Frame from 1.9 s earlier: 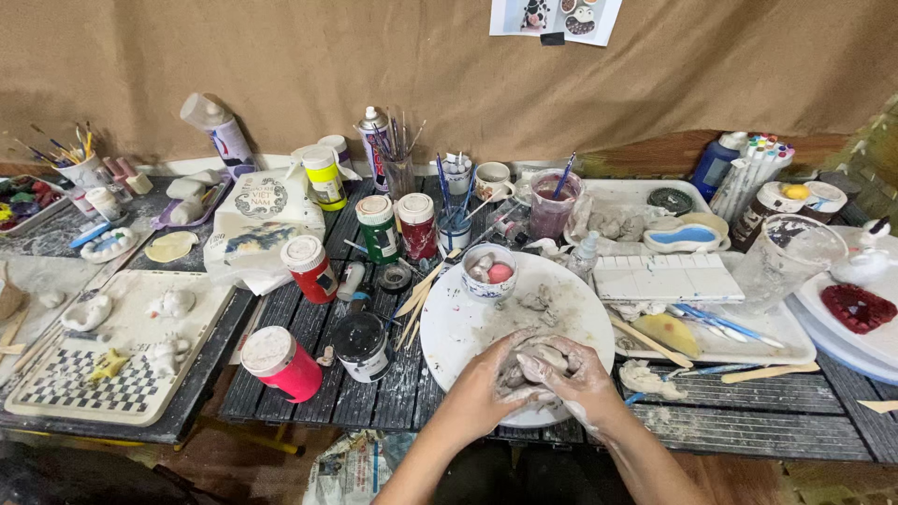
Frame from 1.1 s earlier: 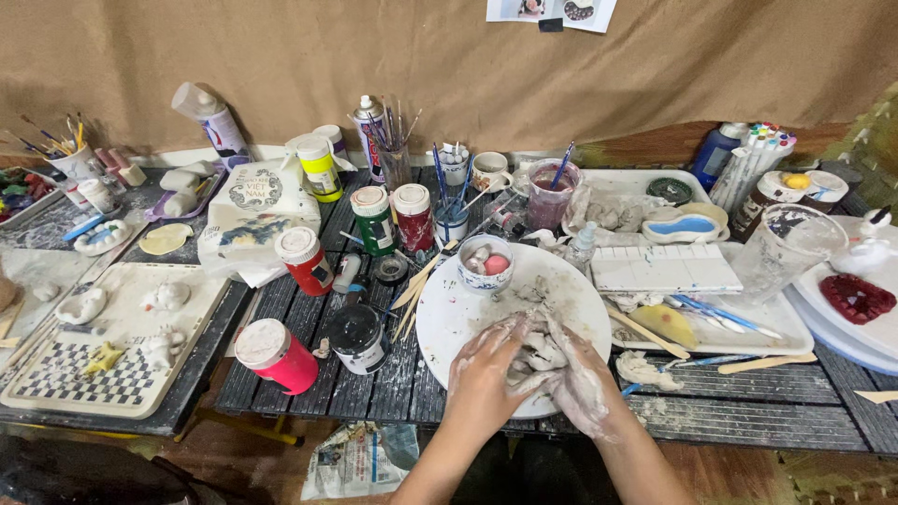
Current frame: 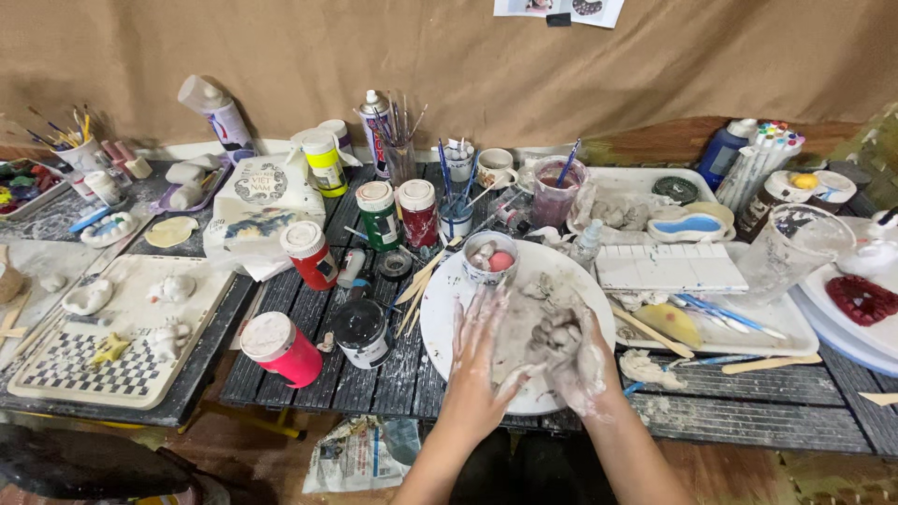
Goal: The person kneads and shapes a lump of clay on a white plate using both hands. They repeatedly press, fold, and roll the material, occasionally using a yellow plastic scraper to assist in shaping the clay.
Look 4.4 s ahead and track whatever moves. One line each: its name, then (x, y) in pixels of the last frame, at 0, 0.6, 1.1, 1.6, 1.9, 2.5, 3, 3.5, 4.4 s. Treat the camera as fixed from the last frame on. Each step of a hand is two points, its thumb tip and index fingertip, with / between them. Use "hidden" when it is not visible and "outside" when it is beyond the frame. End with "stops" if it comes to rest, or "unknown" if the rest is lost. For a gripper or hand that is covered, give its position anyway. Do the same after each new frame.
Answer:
grey clay lump: (558, 341) (558, 346) (536, 347) (568, 348) (568, 350) (567, 353) (547, 355) (529, 358) (571, 373)
left hand: (528, 372)/(502, 298) (538, 336)/(544, 308) (515, 330)/(516, 313) (570, 368)/(551, 312) (571, 347)/(510, 303) (527, 343)/(534, 321) (533, 343)/(538, 321) (516, 342)/(516, 320) (532, 363)/(495, 324)
right hand: (583, 298)/(559, 317) (599, 310)/(557, 314) (603, 350)/(609, 289) (602, 330)/(573, 296) (581, 350)/(559, 337) (596, 322)/(587, 361) (541, 371)/(565, 314) (596, 353)/(585, 312) (607, 337)/(581, 357)

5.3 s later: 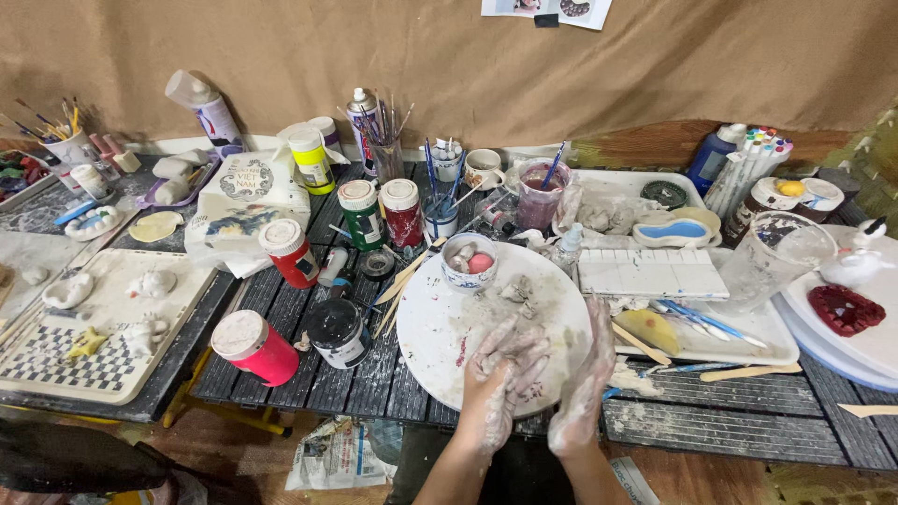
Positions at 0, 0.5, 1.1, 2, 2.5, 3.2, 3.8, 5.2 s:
grey clay lump: (514, 356) (531, 384) (529, 356) (519, 380) (511, 368) (513, 375) (516, 382) hidden
left hand: (516, 355)/(516, 320) (529, 371)/(482, 317) (481, 346)/(491, 305) (479, 328)/(513, 309) (484, 320)/(535, 327) (478, 327)/(513, 305) (471, 326)/(503, 299) (436, 414)/(418, 330)
right hand: (588, 374)/(601, 310) (565, 342)/(516, 345) (561, 313)/(537, 343) (520, 364)/(490, 300) (483, 371)/(476, 303) (480, 404)/(475, 343) (488, 400)/(518, 320) (463, 407)/(448, 332)

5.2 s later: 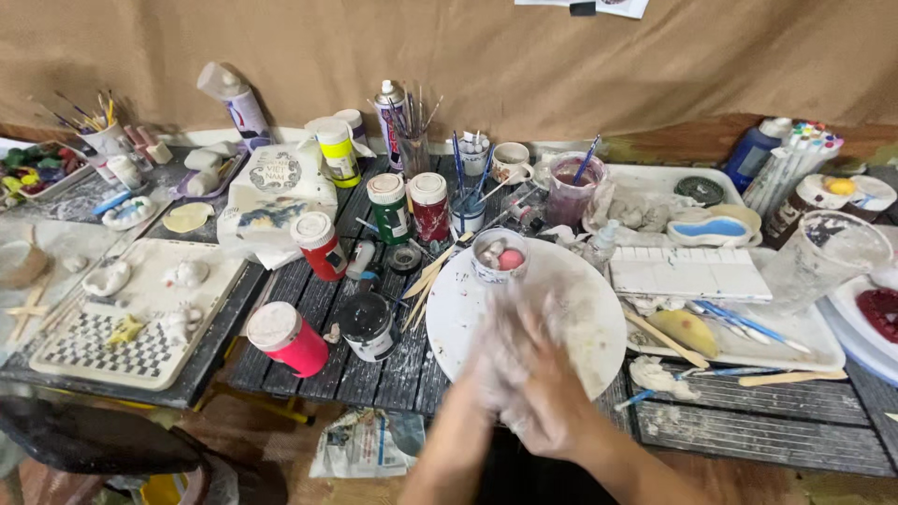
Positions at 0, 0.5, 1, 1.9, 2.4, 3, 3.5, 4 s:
grey clay lump: hidden (548, 378) (560, 379) (581, 380) (580, 372) (580, 362) (573, 372) (572, 375)
left hand: (474, 413)/(457, 326) (516, 317)/(537, 285) (535, 338)/(551, 304) (581, 342)/(563, 294) (559, 326)/(586, 303) (538, 314)/(588, 312) (533, 320)/(565, 304) (541, 339)/(568, 324)
right hand: (500, 407)/(487, 330) (526, 395)/(555, 310) (534, 370)/(522, 323) (576, 394)/(601, 319) (577, 394)/(579, 321) (537, 377)/(568, 294) (533, 394)/(573, 307) (574, 338)/(564, 289)

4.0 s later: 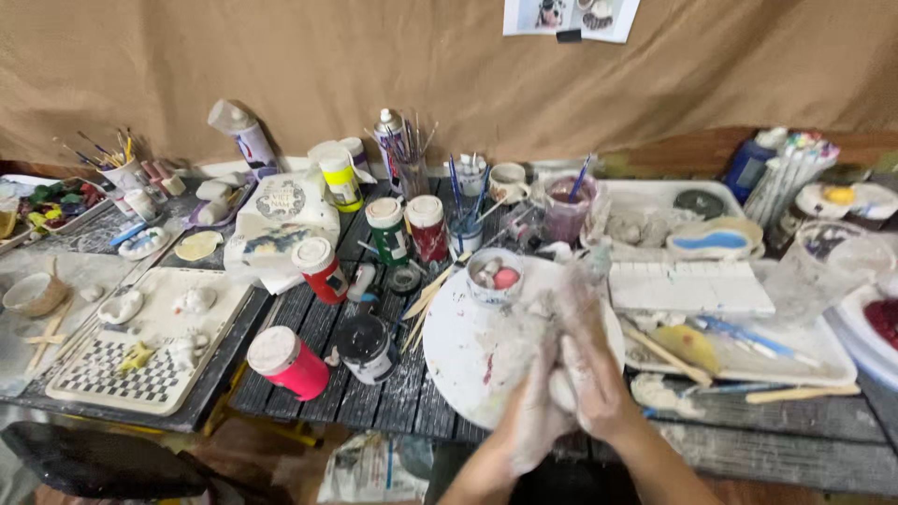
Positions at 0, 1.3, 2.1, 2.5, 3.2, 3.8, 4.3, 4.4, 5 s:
grey clay lump: (563, 389) (592, 390) (544, 373) (534, 359) (524, 358) stops
small clear spray bottle: (596, 262) (596, 262) (596, 262) (599, 247) (575, 370) (569, 372) (575, 369) (576, 376) (634, 255)
left hand: (532, 353)/(561, 336) (499, 336)/(545, 298) (533, 348)/(537, 328) (513, 350)/(515, 316) (506, 344)/(512, 318) (506, 346)/(515, 319) (510, 349)/(517, 321) (510, 348)/(518, 323) (492, 346)/(519, 317)
right hand: (558, 352)/(550, 302) (617, 375)/(644, 294) (593, 294)/(612, 268) (595, 259)/(601, 242) (574, 398)/(560, 337) (564, 395)/(538, 337) (570, 399)/(545, 341) (570, 400)/(545, 345) (620, 264)/(649, 206)

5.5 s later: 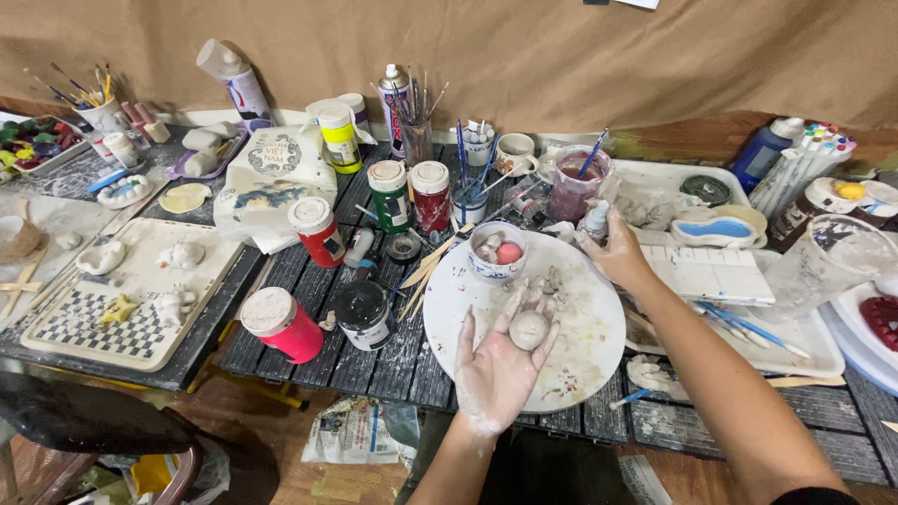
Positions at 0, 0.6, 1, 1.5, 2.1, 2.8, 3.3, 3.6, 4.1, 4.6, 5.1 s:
grey clay lump: (529, 330) (530, 369) (530, 394) (530, 429) (530, 476) (538, 481) (544, 486) (564, 359) (547, 344) (530, 348) (528, 354)
small blue-and-white bowl: (497, 252) (497, 252) (497, 252) (497, 252) (479, 263) (475, 301) (485, 319) (489, 300) stops
left hand: (470, 312)/(525, 286) (475, 332)/(521, 282) (503, 326)/(547, 298) (505, 309)/(544, 279) (505, 293)/(527, 275) (509, 330)/(526, 319) (498, 338)/(521, 322) (518, 339)/(536, 323) (510, 342)/(515, 311) (524, 369)/(519, 330) (519, 367)/(518, 344)
right hand: (574, 235)/(590, 203) (515, 356)/(504, 315) (506, 365)/(496, 315) (508, 374)/(497, 324) (566, 340)/(566, 296) (526, 502)/(513, 471) outside/(528, 460) (576, 378)/(571, 334) (551, 385)/(549, 331) (553, 395)/(552, 333) (549, 413)/(541, 339)

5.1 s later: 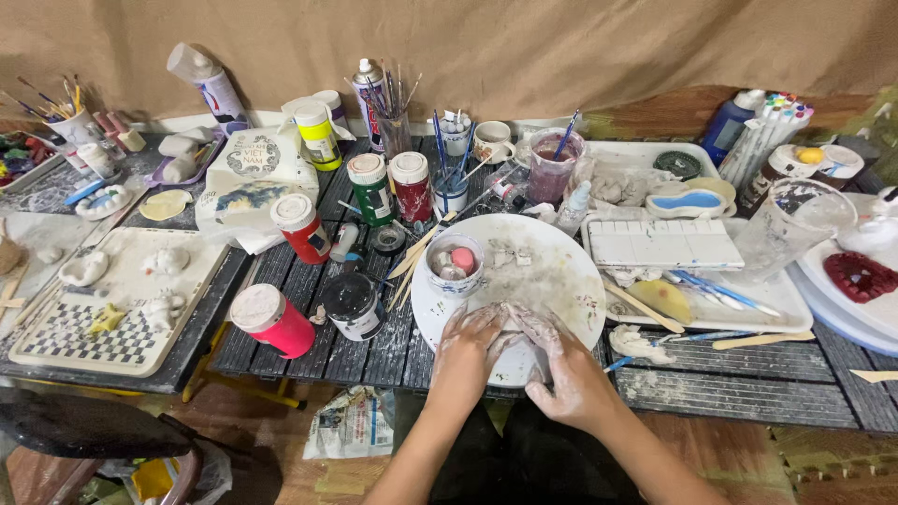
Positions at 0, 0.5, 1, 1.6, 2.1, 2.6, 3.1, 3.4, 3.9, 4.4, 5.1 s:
grey clay lump: (508, 325) (509, 319) (507, 322) (505, 322) (483, 334) (493, 335) (533, 326) (518, 306) hidden hidden hidden
round yellow scraper: (661, 300) (661, 300) (661, 300) (685, 285) (503, 314) (514, 313) (572, 306) (590, 300) (534, 327) (551, 344) (535, 331)
left hand: (504, 343)/(502, 321) (505, 336)/(495, 308) (507, 345)/(502, 303) (502, 346)/(494, 300) (506, 342)/(492, 302) (511, 354)/(500, 307) (540, 350)/(528, 307) (522, 316)/(511, 287) (499, 308)/(520, 294) (521, 299)/(557, 289) (507, 299)/(547, 286)
right hand: (533, 381)/(521, 312) (546, 332)/(534, 288) (584, 298)/(585, 275) (689, 294)/(712, 272) (529, 343)/(509, 316) (544, 344)/(517, 316) (588, 331)/(587, 301) (614, 328)/(615, 296) (561, 367)/(531, 334) (576, 373)/(550, 353) (560, 365)/(550, 358)

